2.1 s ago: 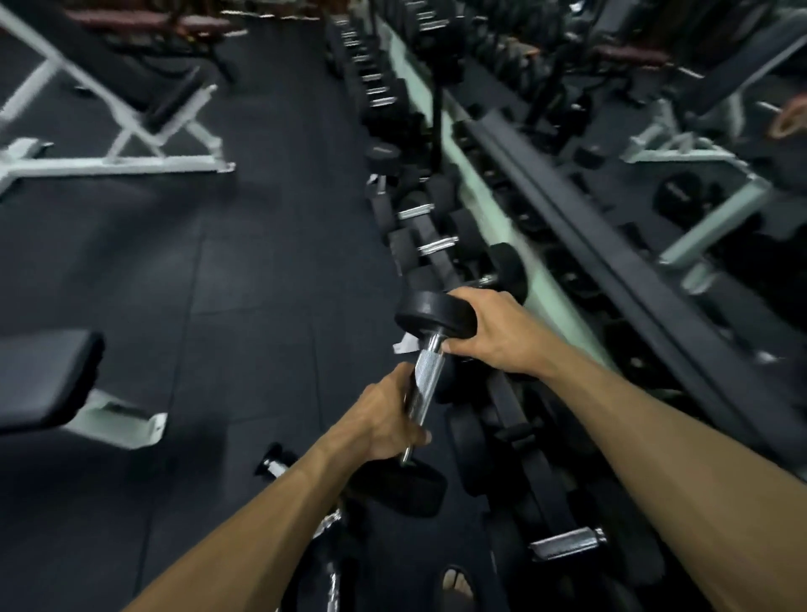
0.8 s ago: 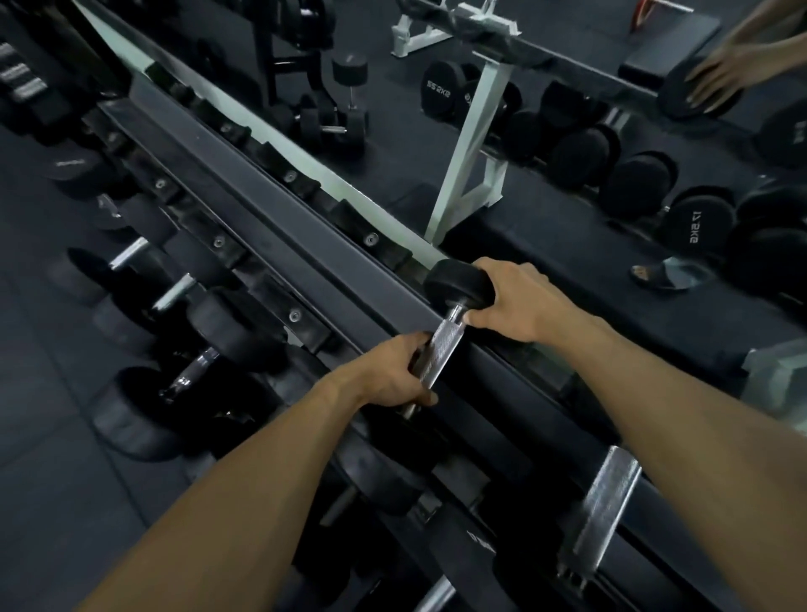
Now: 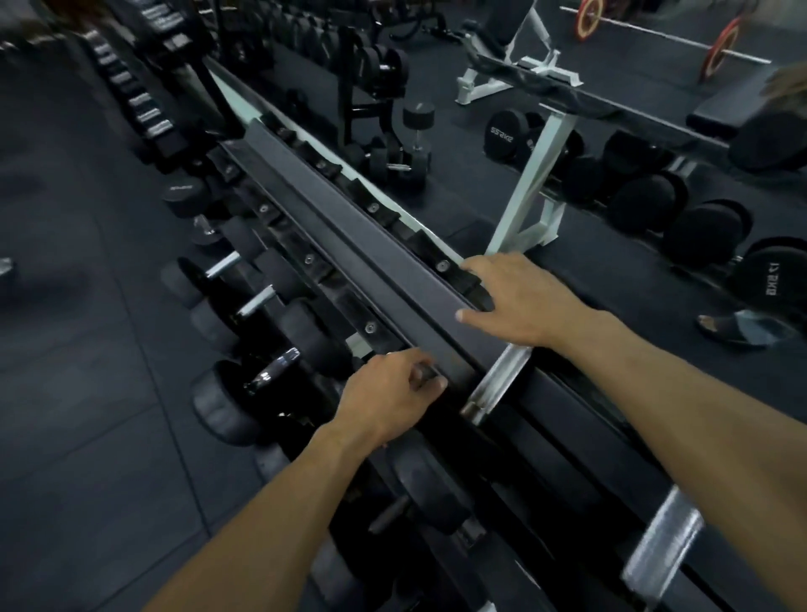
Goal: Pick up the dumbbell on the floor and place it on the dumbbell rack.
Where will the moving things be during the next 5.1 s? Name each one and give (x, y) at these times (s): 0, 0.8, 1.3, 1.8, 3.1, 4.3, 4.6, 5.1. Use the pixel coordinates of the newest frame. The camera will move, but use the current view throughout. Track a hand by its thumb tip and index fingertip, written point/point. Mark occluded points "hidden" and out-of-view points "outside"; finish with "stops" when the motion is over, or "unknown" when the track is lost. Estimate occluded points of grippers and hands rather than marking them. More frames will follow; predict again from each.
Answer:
small black dumbbell with contoured chrome handle: outside outside outside outside outside (220, 361) (341, 287) (398, 261)
left hand: (444, 375)/(433, 359) outside outside outside outside (248, 406)/(256, 365) (351, 337)/(355, 312) (395, 310)/(396, 284)
right hand: (454, 314)/(462, 261) outside/(57, 611) outside outside outside (266, 322)/(247, 269) (377, 262)/(362, 224) (426, 253)/(420, 218)

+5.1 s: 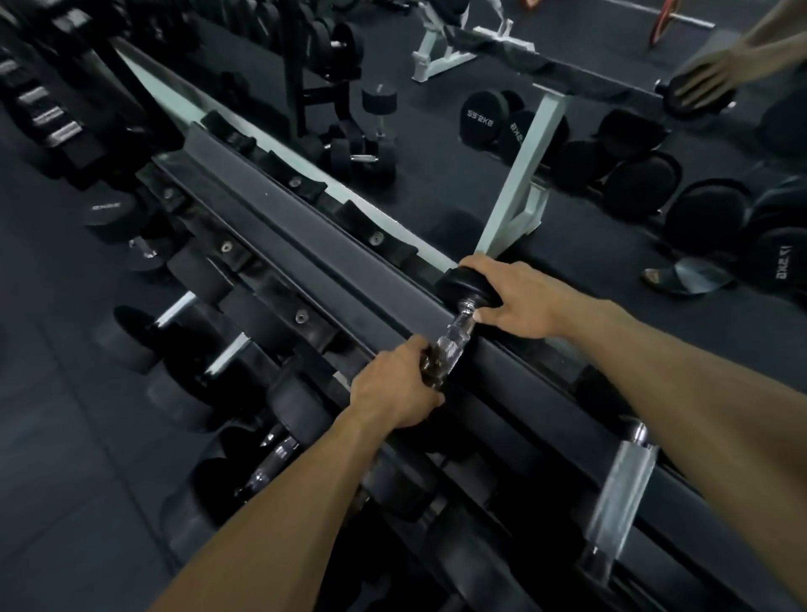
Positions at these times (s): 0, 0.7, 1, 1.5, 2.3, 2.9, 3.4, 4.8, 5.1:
small black dumbbell with contoured chrome handle: (450, 343) (439, 356) stops
small black dumbbell with straight chrome handle: outside outside outside outside outside outside outside (145, 382) (284, 263)
left hand: (441, 396)/(433, 354) (361, 399)/(339, 382) (203, 592)/(178, 551) outside outside outside outside (168, 432)/(132, 424) (293, 312)/(275, 301)
right hand: (473, 313)/(456, 263) (364, 328)/(358, 260) (202, 482)/(196, 401) outside outside outside outside (175, 336)/(197, 311) (308, 235)/(320, 219)

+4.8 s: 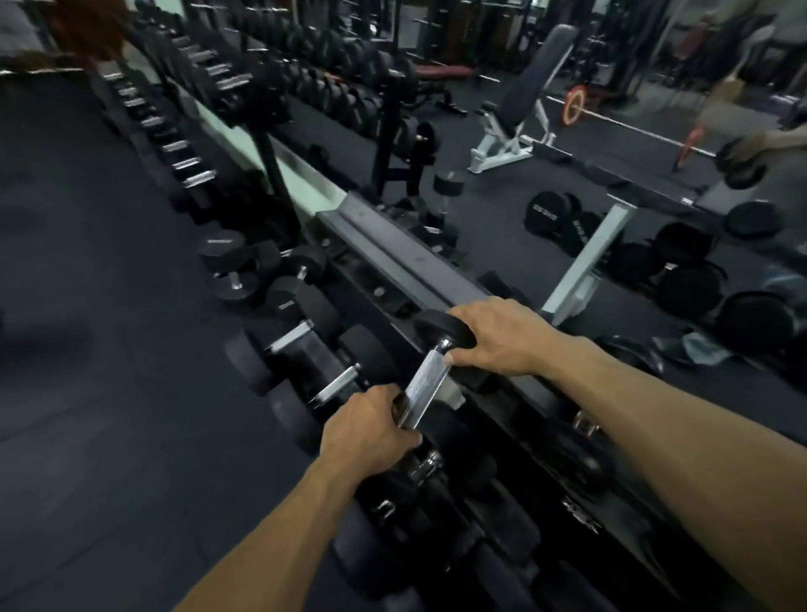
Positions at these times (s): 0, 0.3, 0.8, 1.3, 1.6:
small black dumbbell with straight chrome handle: (425, 389) (486, 311) (489, 305) (484, 305) (477, 314)
left hand: (417, 433)/(397, 422) (479, 354)/(464, 343) (486, 338)/(471, 327) (473, 328)/(463, 326) (436, 328)/(423, 327)
right hand: (441, 358)/(451, 342) (501, 296)/(507, 285) (504, 293)/(511, 286) (497, 286)/(498, 273) (459, 277)/(458, 249)

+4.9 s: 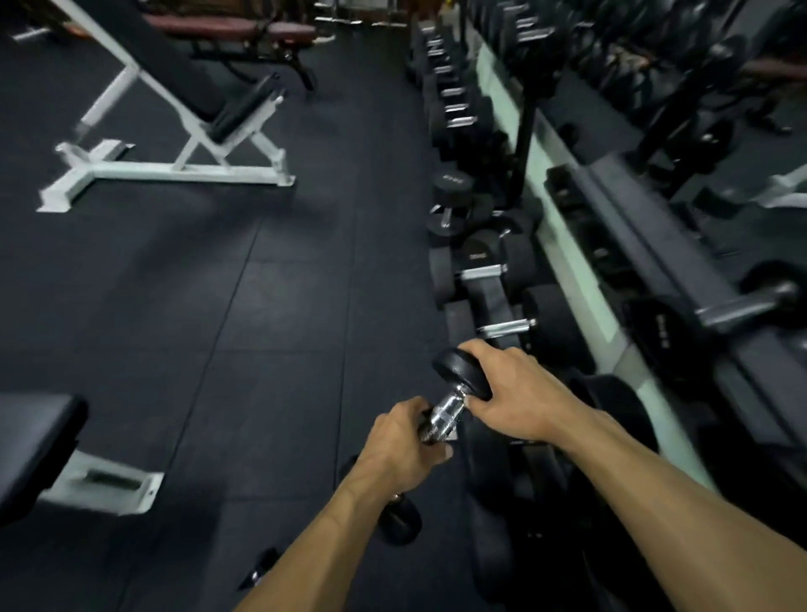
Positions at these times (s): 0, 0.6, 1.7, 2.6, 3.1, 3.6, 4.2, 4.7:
small black dumbbell with contoured chrome handle: (441, 418) (593, 248) (666, 217) (652, 206) stops
small black dumbbell with straight chrome handle: (258, 575) (258, 575) (258, 575) (258, 575) (258, 575) (258, 575) (258, 575) (225, 589)
left hand: (448, 449)/(434, 429) (569, 294)/(579, 272) (650, 237)/(658, 227) (559, 215)/(549, 211) (367, 318)/(358, 307) (254, 520)/(249, 506) outside (297, 611)/outside
right hand: (464, 398)/(453, 353) (611, 244)/(607, 213) (694, 216)/(696, 197) (579, 199)/(585, 175) (391, 288)/(393, 264) (277, 464)/(281, 439) (267, 575)/(258, 550) (256, 581)/(248, 571)

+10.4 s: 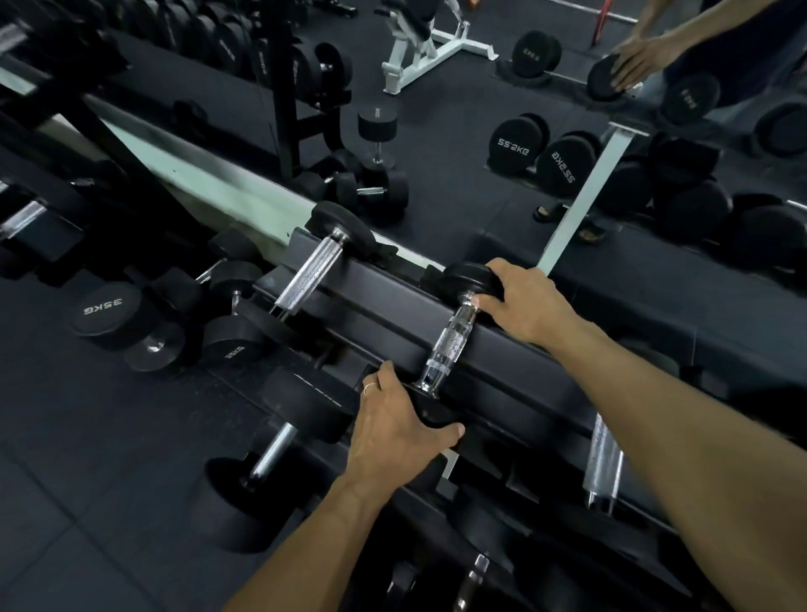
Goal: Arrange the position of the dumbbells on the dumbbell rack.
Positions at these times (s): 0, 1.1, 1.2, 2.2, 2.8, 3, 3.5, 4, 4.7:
small black dumbbell with straight chrome handle: (605, 454) (605, 454) (605, 454) (616, 442) stops
left hand: (466, 426)/(391, 355) (521, 438)/(428, 374) (573, 473)/(477, 402) (667, 543)/(552, 460) (665, 547)/(545, 455) (674, 546)/(574, 454) outside/(785, 598) outside/(773, 600) outside
right hand: (474, 297)/(483, 282) (587, 345)/(595, 313) (617, 359)/(625, 325) (655, 382)/(657, 378) (663, 388)/(660, 375) (704, 426)/(699, 386) outside outside outside

